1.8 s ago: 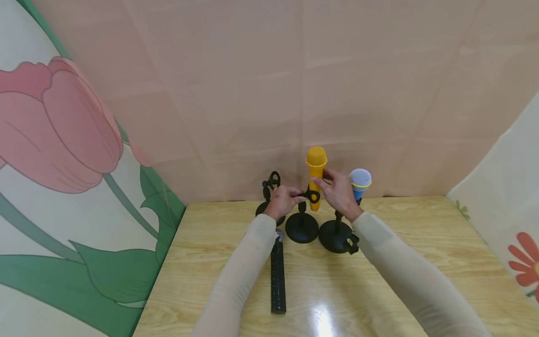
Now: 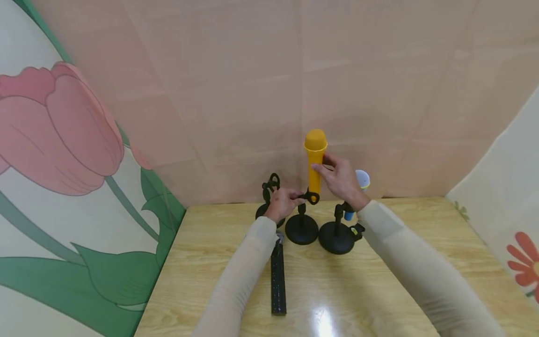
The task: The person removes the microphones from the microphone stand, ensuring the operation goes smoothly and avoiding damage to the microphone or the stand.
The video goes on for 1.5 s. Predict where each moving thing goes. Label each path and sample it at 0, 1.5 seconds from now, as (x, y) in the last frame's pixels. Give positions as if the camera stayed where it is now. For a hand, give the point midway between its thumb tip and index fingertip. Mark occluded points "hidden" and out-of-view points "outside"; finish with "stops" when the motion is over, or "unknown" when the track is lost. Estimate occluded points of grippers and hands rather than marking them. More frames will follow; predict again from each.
yellow microphone: (315, 163) (325, 175)
right hand: (323, 159) (333, 173)

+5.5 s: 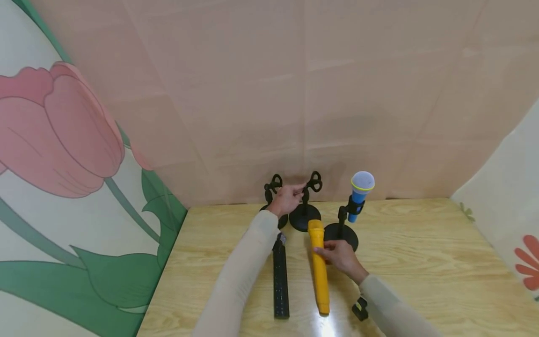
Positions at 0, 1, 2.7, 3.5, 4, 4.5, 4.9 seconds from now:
right hand: (327, 250) (322, 255) (334, 243) (369, 223) (378, 212) (379, 204) (377, 198)

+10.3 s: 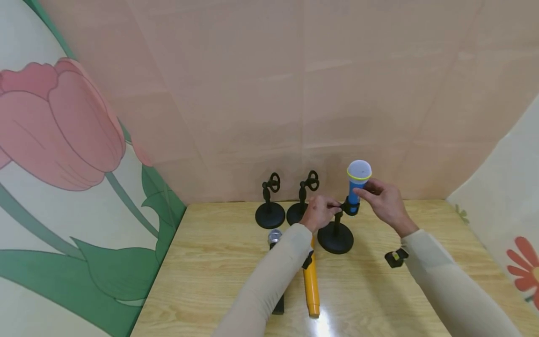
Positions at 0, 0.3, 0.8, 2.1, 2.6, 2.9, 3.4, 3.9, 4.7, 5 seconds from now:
blue microphone with white head: (356, 186) (357, 185) (357, 183) (360, 174) (362, 176) (365, 185) (364, 202) (365, 226) (353, 249) (351, 251)
black microphone stand: (338, 221) (337, 221) (337, 221) (338, 221) (337, 221) (337, 218) (336, 212) (337, 207) (337, 202) (336, 202)
left hand: (352, 208) (352, 208) (352, 208) (352, 209) (353, 208) (353, 206) (352, 200) (350, 194) stops
right hand: (366, 187) (366, 185) (367, 182) (371, 173) (374, 175) (376, 184) (376, 202) (375, 223) (363, 243) (361, 246)

